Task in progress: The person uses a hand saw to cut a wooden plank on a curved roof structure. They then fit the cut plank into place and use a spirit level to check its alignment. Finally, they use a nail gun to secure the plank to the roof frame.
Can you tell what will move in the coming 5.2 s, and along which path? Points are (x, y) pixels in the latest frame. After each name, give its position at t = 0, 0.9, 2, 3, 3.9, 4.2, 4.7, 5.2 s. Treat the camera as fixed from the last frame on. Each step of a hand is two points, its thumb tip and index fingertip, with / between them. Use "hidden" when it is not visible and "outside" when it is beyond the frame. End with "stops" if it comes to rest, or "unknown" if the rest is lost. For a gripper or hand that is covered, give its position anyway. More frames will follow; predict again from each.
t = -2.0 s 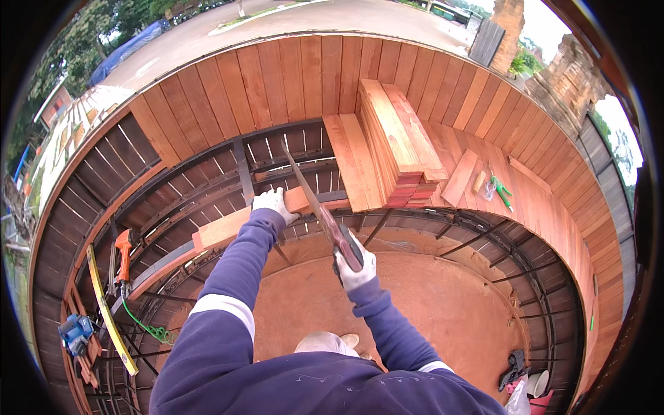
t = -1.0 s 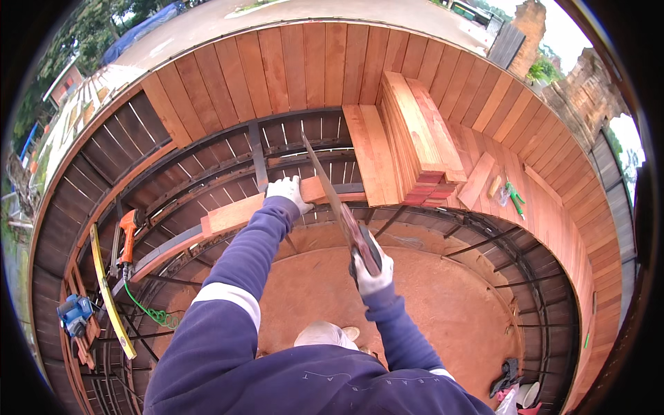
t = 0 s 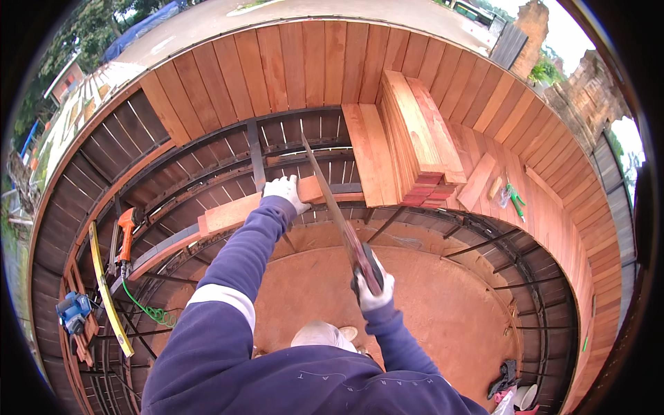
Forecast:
hand saw: (341, 223) (358, 266) (344, 231) (354, 255) (348, 247) (335, 203) (336, 212) (342, 231)
right hand: (360, 276)/(367, 252) (374, 315)/(381, 290) (360, 284)/(367, 259) (368, 305)/(374, 281) (367, 302)/(374, 277) (351, 260)/(360, 236) (346, 266)/(359, 243) (343, 279)/(357, 253)

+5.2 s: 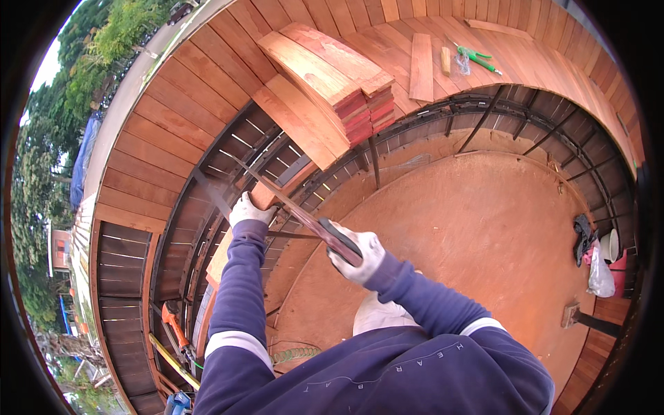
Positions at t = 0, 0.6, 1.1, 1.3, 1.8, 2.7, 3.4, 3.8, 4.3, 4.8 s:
hand saw: (304, 217) (291, 204) (292, 196) (345, 231) (336, 225) (291, 198) (347, 237) (307, 210) (300, 206) (299, 202)
right hand: (336, 258)/(332, 226) (327, 246)/(323, 219) (339, 237)/(330, 212) (385, 270)/(381, 241) (380, 265)/(373, 237) (340, 235)/(331, 210) (387, 272)/(379, 242) (359, 251)/(351, 223) (354, 246)/(345, 218) (348, 244)/(340, 218)

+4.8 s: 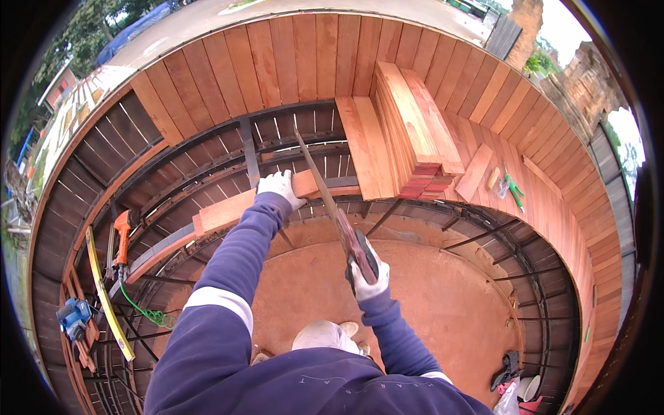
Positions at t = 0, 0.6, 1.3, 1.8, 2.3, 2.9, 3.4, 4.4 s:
hand saw: (335, 211) (348, 247) (344, 235) (349, 240) (349, 240) (341, 221) (340, 220) (344, 232)
right hand: (353, 269)/(359, 245) (365, 300)/(373, 275) (363, 287)/(368, 263) (365, 291)/(371, 265) (365, 298)/(372, 269) (352, 275)/(362, 250) (354, 275)/(362, 250) (360, 287)/(366, 261)

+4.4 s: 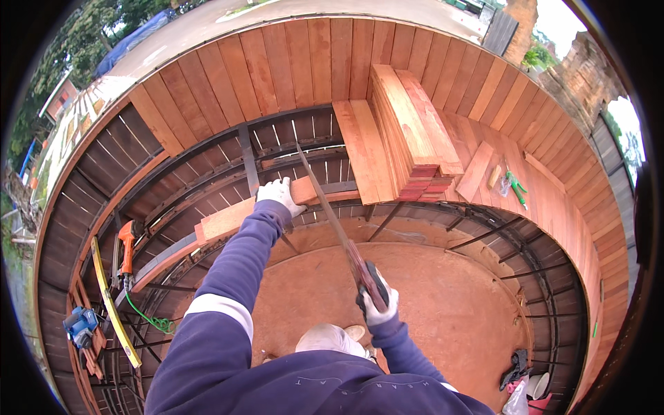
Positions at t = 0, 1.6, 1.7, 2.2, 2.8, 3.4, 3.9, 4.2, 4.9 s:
hand saw: (343, 237) (345, 244) (328, 205) (397, 191) (475, 205) (481, 175) (469, 171) (469, 169) (446, 190)
reddish wooden plank: (252, 209) (253, 210) (253, 207) (253, 207) (253, 206) (259, 212) (243, 191) (224, 187) (185, 200)
left hand: (305, 208)/(286, 182) (305, 208)/(286, 184) (306, 209)/(286, 182) (303, 206)/(285, 182) (303, 207)/(286, 175) (272, 227)/(260, 194) (256, 210)/(234, 178) (240, 207)/(206, 181) (203, 209)/(184, 174)
right hand: (361, 291)/(367, 265) (363, 297)/(369, 271) (353, 268)/(358, 242) (455, 304)/(434, 298) (502, 306)/(481, 312) (472, 216)/(480, 203) (452, 222)/(458, 195) (472, 193)/(479, 161) (235, 166)/(238, 164)

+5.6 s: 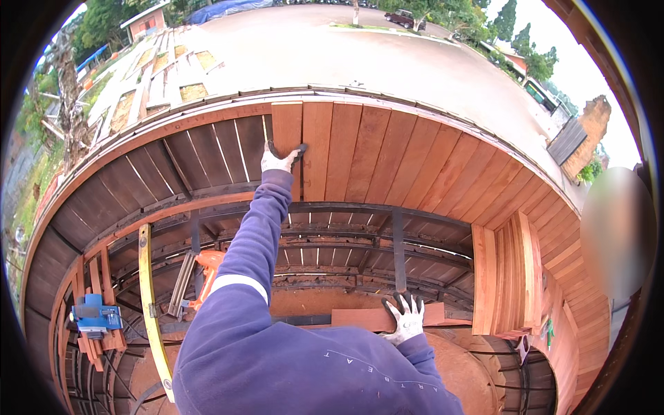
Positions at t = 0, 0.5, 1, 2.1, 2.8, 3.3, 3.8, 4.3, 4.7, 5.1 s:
reddish wooden plank: (287, 148) (298, 150) (291, 151) (293, 153) (262, 208) (296, 241) (267, 145) (287, 149) (290, 152) (290, 154)
reddish wooden plank: (380, 317) (380, 317) (385, 313) (530, 252) hidden hidden hidden hidden hidden hidden
left hand: (296, 152)/(275, 141) (301, 152)/(283, 143) (295, 179)/(273, 166) (269, 145)/(263, 145) (282, 241)/(261, 204) (306, 261)/(304, 237) (273, 175)/(276, 163) (289, 176)/(290, 167) (291, 183)/(292, 173) (294, 184)/(278, 166)
right hand: (376, 336)/(385, 301) (377, 332)/(389, 299) (378, 330)/(389, 297) (525, 278)/(537, 270) (340, 286)/(333, 251) (322, 256)/(314, 250) (379, 283)/(389, 269) (390, 295)/(407, 278) (388, 295)/(406, 278) (385, 292)/(405, 273)

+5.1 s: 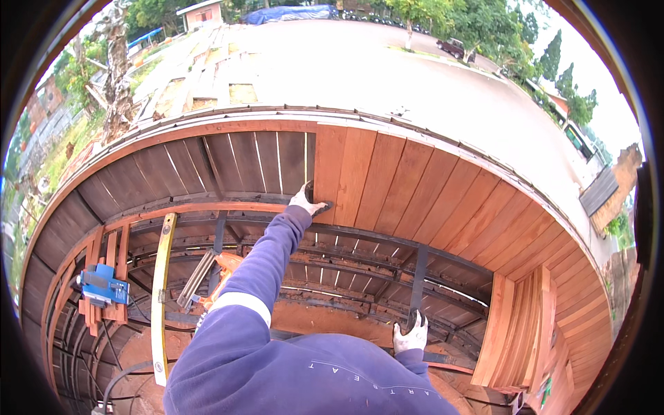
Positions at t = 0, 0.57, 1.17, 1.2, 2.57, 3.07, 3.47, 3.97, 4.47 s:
yellow spirit level: (160, 297) (160, 297) (160, 297) (160, 297) (70, 297) (125, 232) (245, 139) (306, 125) (330, 123)
left hand: (327, 204)/(314, 183) (342, 317)/(341, 305) (295, 353)/(291, 342) (291, 351)/(288, 340) (75, 294)/(72, 271) (126, 227)/(136, 195) (259, 145)/(255, 133) (310, 137)/(311, 128) (318, 164)/(316, 153)
right hand: (396, 326)/(419, 311) (377, 335)/(377, 315) (359, 348)/(352, 326) (359, 349)/(352, 326) (333, 329)/(345, 321) (329, 337)/(337, 320) (339, 328)/(350, 317) (345, 331)/(357, 320) (352, 323)/(363, 313)

